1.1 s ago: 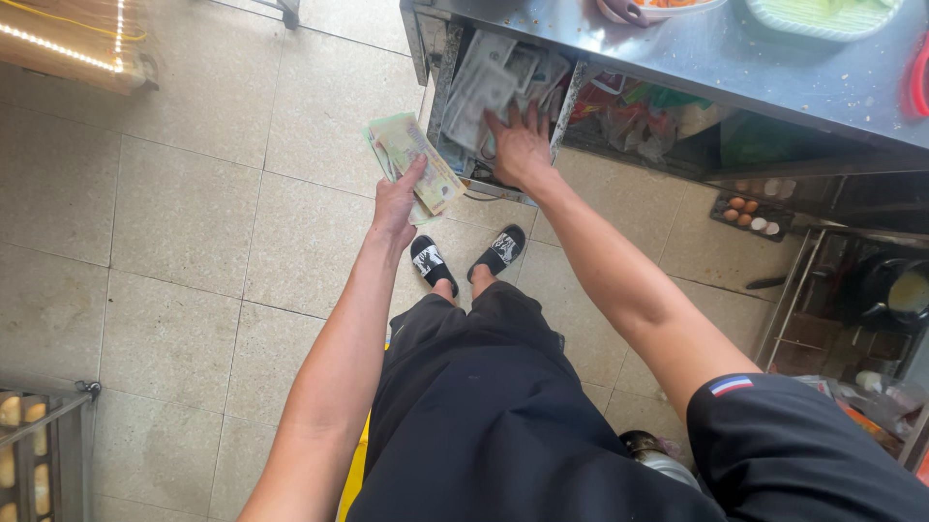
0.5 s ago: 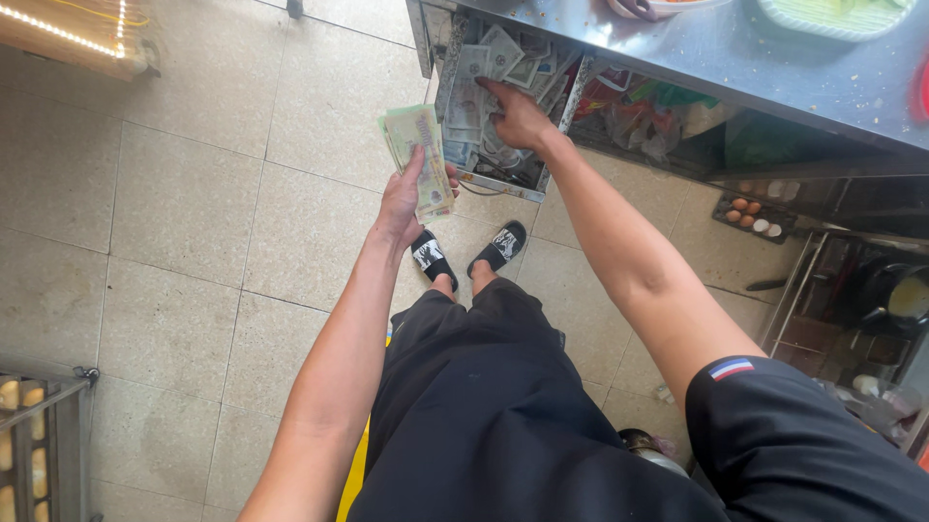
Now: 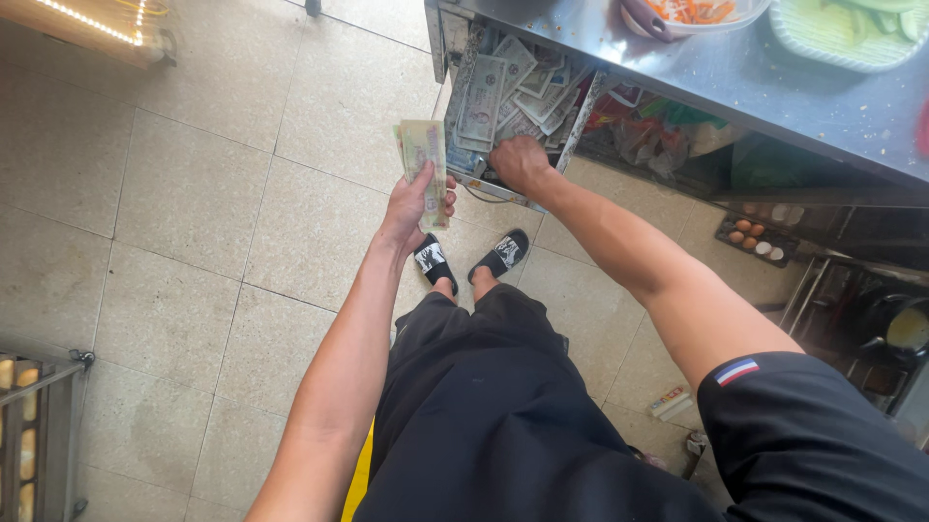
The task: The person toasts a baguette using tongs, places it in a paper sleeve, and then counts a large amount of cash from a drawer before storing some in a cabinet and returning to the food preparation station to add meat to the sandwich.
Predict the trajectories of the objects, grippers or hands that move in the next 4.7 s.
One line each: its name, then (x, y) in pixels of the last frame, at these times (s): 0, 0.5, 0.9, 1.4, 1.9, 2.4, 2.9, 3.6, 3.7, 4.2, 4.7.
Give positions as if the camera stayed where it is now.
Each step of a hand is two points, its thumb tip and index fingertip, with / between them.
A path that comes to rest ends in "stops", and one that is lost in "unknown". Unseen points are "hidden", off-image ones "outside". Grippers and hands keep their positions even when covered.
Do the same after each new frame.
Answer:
stack of banknotes: (424, 168) (447, 157) (477, 147) (508, 151) (517, 156) (457, 160) hidden hidden hidden hidden hidden
metal cash drawer: (517, 116) (517, 116) (517, 116) (517, 116) (517, 116) (517, 116) (476, 126) (551, 97) stops
left hand: (430, 160)/(450, 178) (465, 155)/(470, 158) (496, 148)/(505, 158) (490, 168)/(484, 180) (497, 193)/(496, 199) (453, 194)/(455, 180) (450, 205)/(457, 201) (567, 119)/(568, 122) (685, 163)/(694, 173) outside outside
right hand: (503, 163)/(506, 167) (495, 148)/(490, 144) (535, 152)/(522, 149) (508, 175)/(488, 166) (487, 178)/(547, 111) (471, 174)/(467, 171) (493, 125)/(489, 117) (745, 187)/(720, 186) (788, 203)/(777, 197) outside outside

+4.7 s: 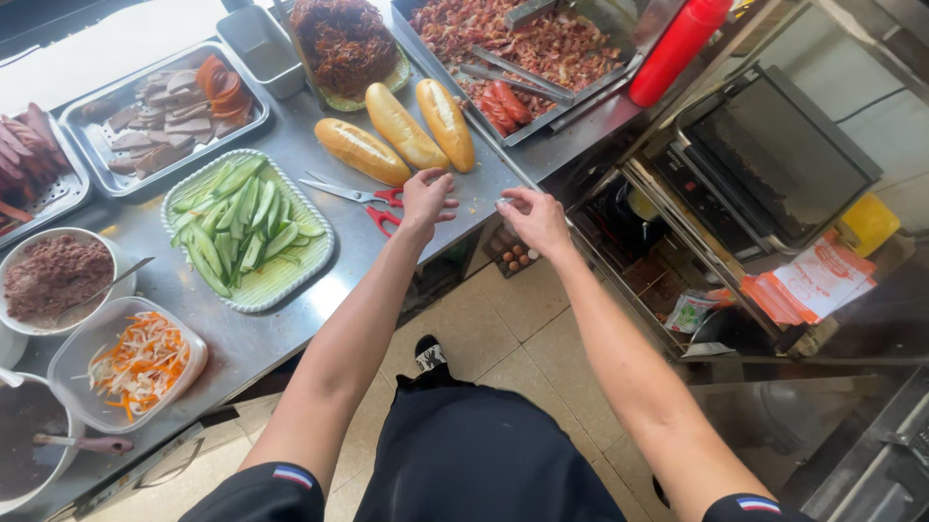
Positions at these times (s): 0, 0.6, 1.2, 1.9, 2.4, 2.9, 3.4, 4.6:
metal tongs: (518, 78) (523, 52) (516, 85) (539, 46) (523, 79) (569, 37) (583, 25) (557, 88)
baguette: (446, 125) (460, 106) (438, 119) (447, 122) stops
left hand: (448, 176)/(443, 170) (479, 121)/(454, 101) (469, 129)/(422, 105) (482, 133)/(475, 110) (531, 167)/(515, 157) (529, 148)/(517, 130) (517, 133)/(517, 105) (342, 354)/(266, 341)
right hand: (500, 205)/(505, 193) (551, 86)/(558, 55) (535, 118)/(533, 89) (554, 81)/(554, 50) (538, 116)/(541, 90) (574, 78)/(580, 45) (576, 62)/(574, 35) (352, 225)/(354, 218)

